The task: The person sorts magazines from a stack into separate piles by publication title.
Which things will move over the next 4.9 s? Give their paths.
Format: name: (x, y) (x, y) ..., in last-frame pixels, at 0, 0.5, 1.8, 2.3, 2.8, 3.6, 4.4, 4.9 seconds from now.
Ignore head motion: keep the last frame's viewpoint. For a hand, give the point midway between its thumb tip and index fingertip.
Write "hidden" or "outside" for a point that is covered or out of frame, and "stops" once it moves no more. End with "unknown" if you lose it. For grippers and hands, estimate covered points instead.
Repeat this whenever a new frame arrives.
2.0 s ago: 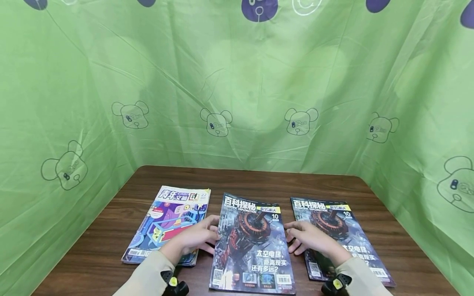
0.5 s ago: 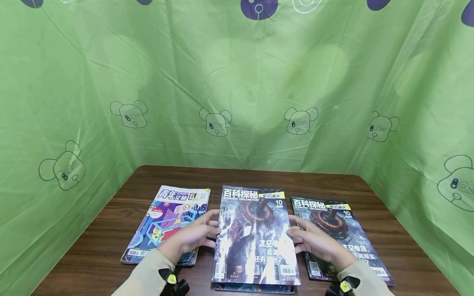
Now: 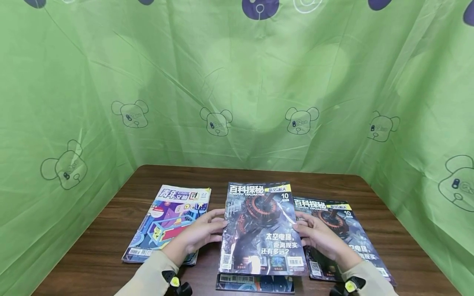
dark science magazine: (261, 225) (273, 226) (315, 225) (326, 228) (332, 230) (339, 232) stops
left hand: (225, 217) (236, 218) (277, 217) (288, 220) (296, 223) (304, 227) (302, 231) (302, 232)
right hand: (293, 221) (305, 220) unknown

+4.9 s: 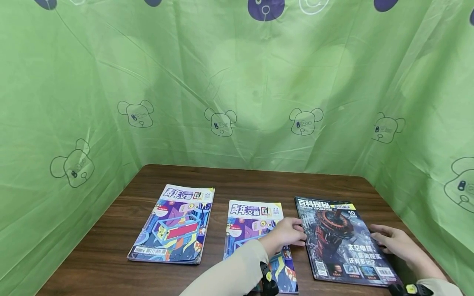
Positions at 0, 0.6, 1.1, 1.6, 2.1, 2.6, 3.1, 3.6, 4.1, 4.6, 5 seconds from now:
left hand: (306, 232) (301, 227) (290, 225) (270, 224) (252, 225) (233, 227) (226, 226) (229, 228) (234, 227) stops
right hand: (374, 232) (363, 225) (342, 223) (319, 222) (302, 223) (292, 230) (289, 231) (287, 231) (288, 230) (288, 226) (286, 230)

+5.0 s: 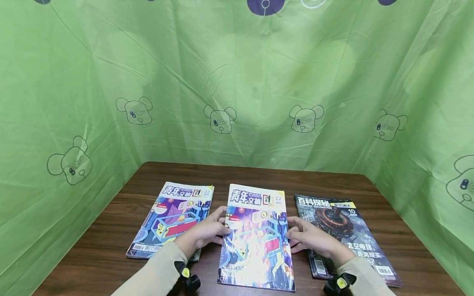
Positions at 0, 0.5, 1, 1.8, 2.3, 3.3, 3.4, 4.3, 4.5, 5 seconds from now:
colorful purple cartoon magazine: (257, 234) (257, 229) (256, 226) (230, 221) (211, 217) (183, 218) (180, 218) (176, 220) stops
left hand: (230, 223) (229, 216) (224, 216) (200, 209) (182, 206) (157, 206) (156, 205) (148, 210) (147, 209) (150, 201)
right hand: (285, 228) (285, 225) (283, 221) (257, 216) (238, 213) (210, 213) stops

